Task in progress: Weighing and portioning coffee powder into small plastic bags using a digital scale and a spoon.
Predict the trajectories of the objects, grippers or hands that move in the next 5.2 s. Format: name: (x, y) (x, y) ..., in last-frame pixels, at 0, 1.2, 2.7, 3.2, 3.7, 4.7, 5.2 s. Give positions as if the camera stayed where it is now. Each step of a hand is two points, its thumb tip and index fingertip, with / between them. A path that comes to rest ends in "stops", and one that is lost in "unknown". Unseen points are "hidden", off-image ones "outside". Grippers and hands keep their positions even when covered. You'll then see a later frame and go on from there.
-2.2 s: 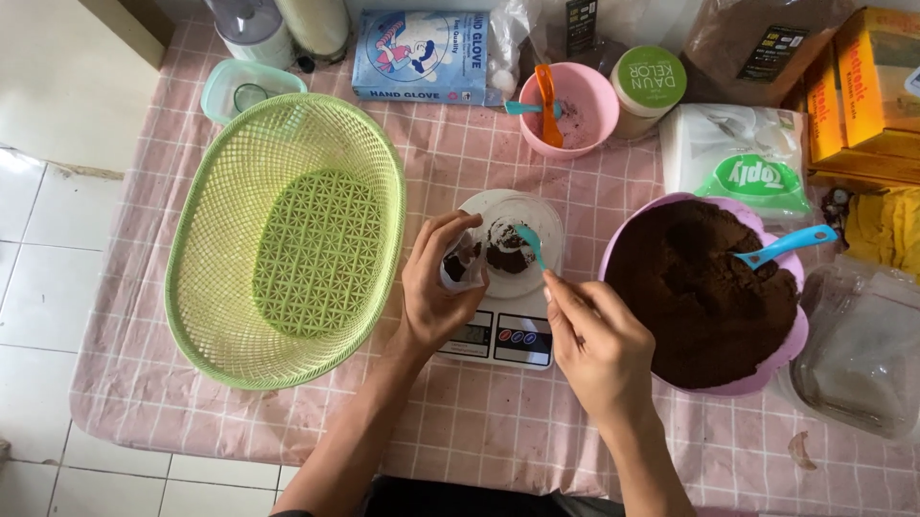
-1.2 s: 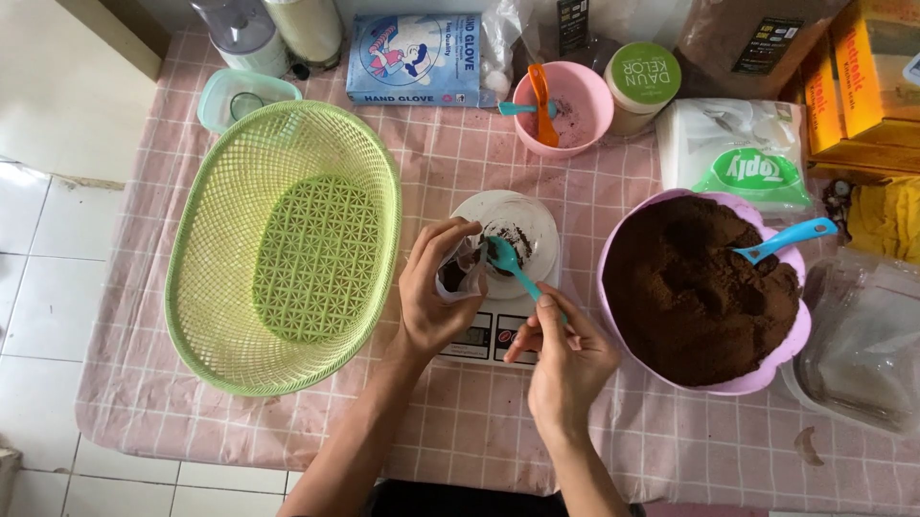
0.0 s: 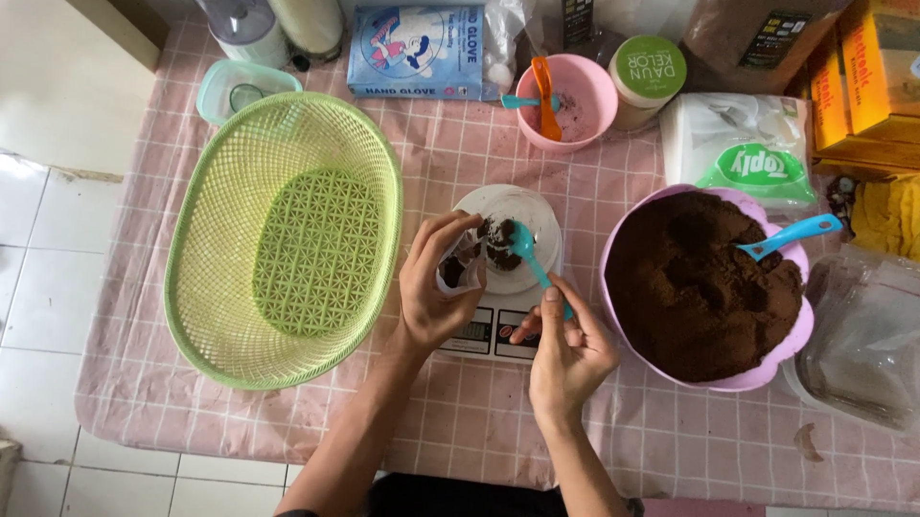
small teal plastic spoon: (536, 266) (522, 240) (503, 256) (522, 270) (459, 260) (830, 357) (830, 357)
small clear zip bag: (459, 267) (460, 267) (460, 258) (458, 253) (454, 259) (582, 263) (692, 245)
clear plastic cup: (515, 234) (515, 234) (515, 234) (515, 234) (515, 234) (742, 281) (891, 283)
left hand: (478, 257)/(479, 216) (470, 251)/(480, 212) (473, 251)/(474, 207) (481, 265)/(467, 206) (487, 270)/(469, 209) (618, 285)/(631, 215) (733, 264)/(761, 208)
right hand: (553, 292)/(551, 276) (546, 280)/(532, 266) (522, 278)/(520, 268) (539, 304)/(543, 279) (475, 275)/(472, 260) (872, 357)/outside (819, 346)/outside

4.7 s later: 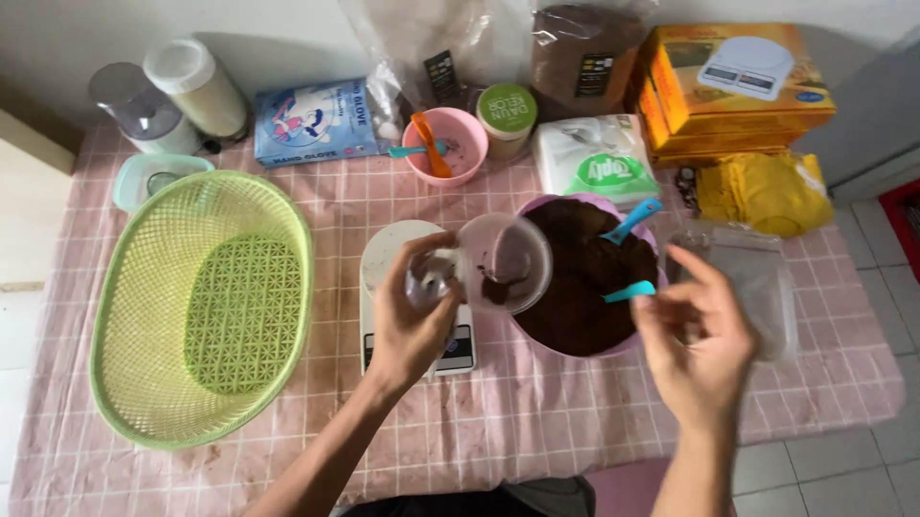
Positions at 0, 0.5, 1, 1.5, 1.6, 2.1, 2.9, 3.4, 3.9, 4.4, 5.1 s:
small clear zip bag: (430, 280) (508, 253) (496, 254) (497, 251) (494, 248) (514, 253) (567, 266) (566, 263) (487, 276) (381, 288) (396, 268)
clear plastic cup: (505, 263) (589, 245) (573, 246) (575, 235) (572, 231) (596, 243) (588, 246) (585, 248) (573, 234) (409, 259) (367, 301)
left hand: (461, 292)/(455, 239) (537, 261)/(543, 220) (525, 254)/(529, 211) (526, 246)/(531, 203) (528, 244)/(533, 202) (544, 261)/(549, 216) (581, 294)/(557, 197) (580, 289)/(551, 195) (513, 291)/(477, 202) (388, 314)/(357, 203) (385, 286)/(353, 205)
right hand: (633, 305)/(671, 252) (602, 306)/(647, 231) (642, 273)/(661, 206) (656, 272)/(665, 190) (630, 282)/(641, 194) (561, 296)/(615, 173) (600, 271)/(578, 188) (624, 252)/(566, 196) (536, 268)/(606, 166) (431, 315)/(420, 229) (410, 297)/(414, 278)

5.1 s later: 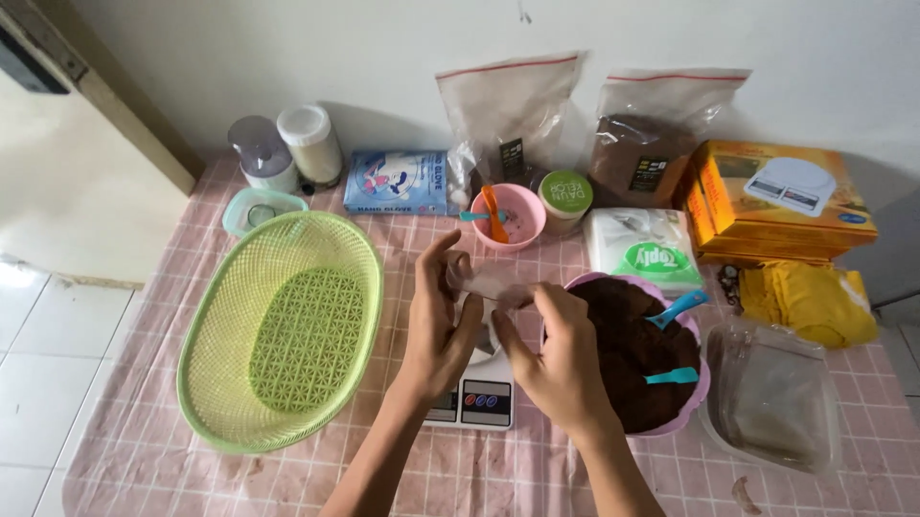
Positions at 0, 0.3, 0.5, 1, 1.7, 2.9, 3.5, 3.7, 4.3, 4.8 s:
small clear zip bag: (486, 294) (505, 305) (515, 302) (589, 317) (615, 303) (621, 301) (596, 314) (557, 318) (487, 308) (484, 308)
left hand: (471, 310)/(460, 236) (493, 296)/(477, 231) (503, 294)/(490, 240) (562, 300)/(556, 292) (596, 310)/(586, 270) (573, 282)/(558, 221) (595, 291)/(590, 283) (564, 299)/(554, 289) (480, 282)/(477, 271) (477, 291)/(474, 277)
right hand: (495, 322)/(502, 305) (523, 315)/(529, 303) (541, 297)/(543, 302) (636, 303)/(637, 305) (641, 300)/(645, 312) (675, 281)/(667, 294) (611, 290)/(621, 293) (573, 294)/(585, 296) (535, 310)/(552, 225) (522, 296)/(530, 287)

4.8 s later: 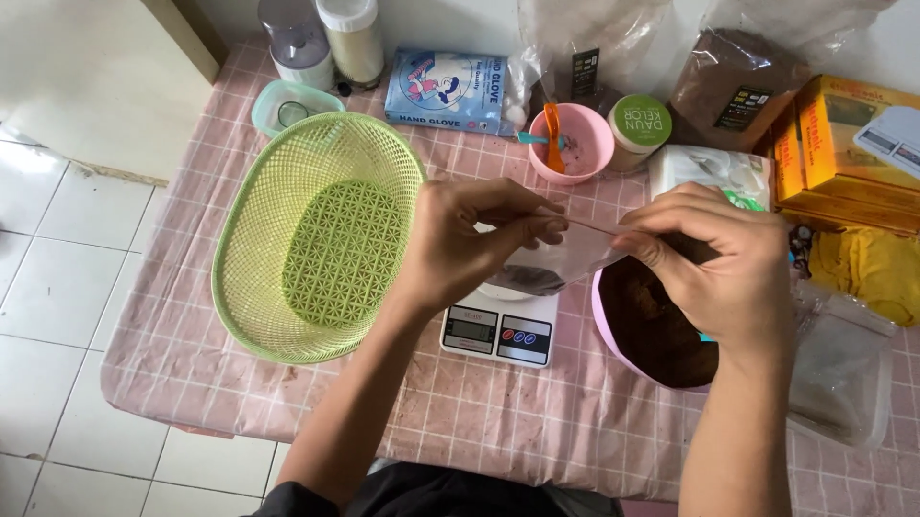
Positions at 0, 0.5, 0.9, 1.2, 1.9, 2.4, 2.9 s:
small clear zip bag: (561, 254) (603, 254) (608, 258) (623, 251) (636, 235) (660, 254) (639, 259)
left hand: (555, 234)/(556, 216) (584, 227)/(559, 219) (583, 234)/(549, 228) (588, 213)/(563, 205) (586, 195)/(580, 199) (598, 212)/(604, 211) (584, 217)/(572, 222)
right hand: (608, 244)/(621, 236) (663, 231)/(679, 237) (678, 235)/(691, 242) (624, 285)/(604, 200) (577, 286)/(576, 273) (561, 283)/(573, 275) (610, 302)/(617, 296)

